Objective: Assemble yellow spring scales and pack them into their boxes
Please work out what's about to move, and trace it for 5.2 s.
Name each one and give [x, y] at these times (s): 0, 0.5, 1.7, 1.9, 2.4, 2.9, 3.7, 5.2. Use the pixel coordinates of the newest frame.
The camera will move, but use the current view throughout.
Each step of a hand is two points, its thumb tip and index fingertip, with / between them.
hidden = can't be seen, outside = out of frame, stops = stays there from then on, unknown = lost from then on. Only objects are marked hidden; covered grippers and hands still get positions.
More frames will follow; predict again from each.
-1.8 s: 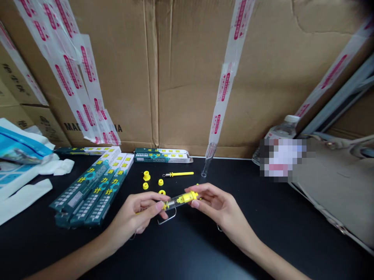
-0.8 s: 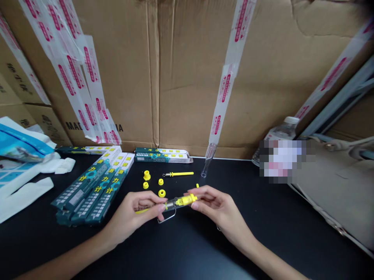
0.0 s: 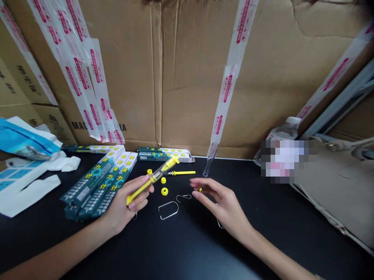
yellow spring scale with clear tube: [153, 180] [139, 168] [151, 179] [155, 184] [163, 190] [170, 198] [169, 197] [169, 201]
small yellow end cap: [163, 180] [163, 181] hidden hidden [203, 184] [198, 192] [197, 191] [198, 189]
left hand: [150, 177]/[152, 186] [135, 168]/[139, 178] [147, 177]/[148, 188] [151, 180]/[156, 187] [159, 189]/[164, 190] [165, 199]/[166, 200] [164, 197]/[166, 200] [166, 207]/[168, 203]
right hand: [194, 193]/[190, 183] [173, 182]/[158, 180] [184, 172]/[180, 174] [187, 171]/[181, 172] [204, 186]/[201, 181] [197, 194]/[194, 188] [198, 191]/[191, 187] [197, 194]/[193, 180]

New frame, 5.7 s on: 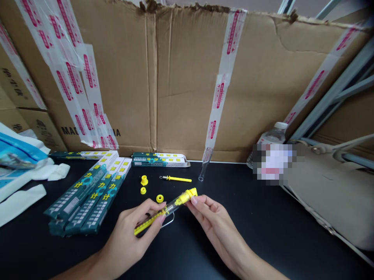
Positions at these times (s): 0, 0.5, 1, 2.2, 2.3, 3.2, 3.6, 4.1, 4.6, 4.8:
yellow spring scale with clear tube: [165, 212] [165, 211] [164, 213] [137, 239] [145, 233] [172, 244] [176, 243] [174, 242] stops
small yellow end cap: [193, 193] [193, 194] [194, 197] [176, 216] [182, 218] [210, 232] [212, 230] [213, 232] [211, 230] [211, 229]
right hand: [195, 197]/[193, 200] [194, 200]/[191, 199] [193, 201]/[191, 202] [176, 227]/[175, 206] [182, 229]/[181, 206] [205, 244]/[205, 217] [206, 243]/[208, 224] [207, 245]/[210, 231] [208, 243]/[208, 237] [206, 239]/[206, 222]

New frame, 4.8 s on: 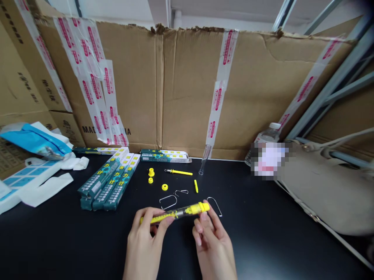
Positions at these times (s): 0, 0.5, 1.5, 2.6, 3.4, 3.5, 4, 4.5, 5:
yellow spring scale with clear tube: [175, 214] [166, 207] [169, 211] stops
small yellow end cap: [206, 207] [198, 202] [201, 206] stops
left hand: [167, 213]/[164, 218] [161, 207]/[157, 209] [161, 211]/[157, 212] [161, 211]/[159, 213] [161, 211]/[158, 213] [161, 211]/[158, 213] [162, 211]/[158, 213] stops
right hand: [201, 212]/[203, 204] [193, 206]/[195, 199] [199, 209]/[201, 213] [198, 211]/[198, 208] [198, 211]/[198, 207] [199, 212]/[199, 211] [199, 212]/[200, 201] [198, 214]/[198, 212] [199, 212]/[200, 202]

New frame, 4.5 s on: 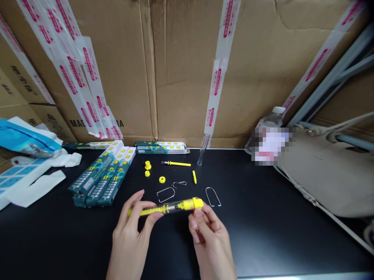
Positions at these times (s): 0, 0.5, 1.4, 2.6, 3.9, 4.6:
yellow spring scale with clear tube: [166, 208] [166, 208] [171, 210] [170, 211] [157, 179] [160, 180]
small yellow end cap: [199, 203] [200, 201] [203, 200] [200, 200] [170, 146] [184, 174]
U-shaped metal wire handle: [213, 197] [213, 197] [213, 197] [213, 197] [214, 208] [199, 196]
left hand: [156, 209]/[153, 208] [159, 210]/[156, 208] [169, 216]/[160, 211] [163, 218]/[157, 214] [162, 173]/[165, 181] [155, 181]/[163, 180]
right hand: [196, 207]/[196, 205] [196, 206]/[198, 195] [204, 203]/[200, 194] [200, 203]/[196, 193] [208, 198]/[207, 199] [196, 185]/[199, 190]

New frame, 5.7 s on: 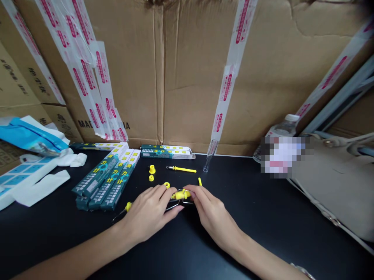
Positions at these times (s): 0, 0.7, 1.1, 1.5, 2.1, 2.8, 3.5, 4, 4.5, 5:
yellow spring scale with clear tube: [161, 199] [161, 201] [161, 202] [160, 203] [156, 204] [156, 207] [152, 205] [153, 210] [155, 208] [156, 207]
small yellow end cap: [187, 194] [188, 198] [187, 198] hidden hidden [189, 206] [187, 208] [185, 209] [189, 207] [190, 207]
U-shaped metal wire handle: [189, 199] [189, 203] [189, 204] [187, 205] [188, 208] [190, 211] [190, 211] [191, 211] [194, 208] [193, 208]
left hand: [179, 206]/[176, 193] [181, 203]/[171, 202] [180, 202]/[170, 204] [181, 204]/[174, 202] [177, 207]/[174, 205] [181, 210]/[176, 204] [173, 206]/[170, 210] [180, 211]/[171, 214] [185, 211]/[174, 211] [185, 210]/[176, 207]
right hand: [194, 196]/[183, 191] [201, 201]/[181, 191] [200, 201]/[182, 191] [192, 203]/[183, 193] [190, 207]/[183, 198] [199, 201]/[187, 206] [184, 206]/[187, 213] [188, 196]/[197, 215] [191, 189]/[199, 208] [192, 189]/[199, 209]

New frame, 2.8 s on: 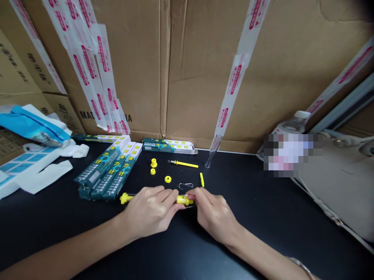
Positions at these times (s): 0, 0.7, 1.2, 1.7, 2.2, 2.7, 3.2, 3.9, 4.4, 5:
yellow spring scale with clear tube: [157, 199] [153, 197] [154, 202] [156, 201] [157, 199] [158, 198] [158, 201] [158, 200] [150, 200] [146, 194]
small yellow end cap: [191, 200] [188, 201] [186, 202] [190, 201] [191, 201] [192, 201] [192, 201] [191, 200] [184, 200] [182, 193]
U-shaped metal wire handle: [191, 205] [191, 205] [192, 205] [195, 201] [194, 202] [195, 202] [195, 201] [196, 200] [188, 198] [186, 192]
left hand: [182, 203]/[177, 197] [174, 199]/[170, 203] [180, 204]/[172, 207] [186, 204]/[175, 204] [186, 203]/[177, 200] [186, 204]/[176, 200] [186, 204]/[178, 198] [187, 202]/[177, 199] [180, 200]/[171, 198] [174, 194]/[169, 187]
right hand: [200, 196]/[188, 200] [185, 199]/[187, 207] [190, 189]/[198, 208] [193, 183]/[200, 202] [194, 183]/[200, 203] [192, 184]/[200, 204] [191, 184]/[202, 205] [193, 185]/[202, 206] [204, 176]/[205, 193] [208, 187]/[202, 195]

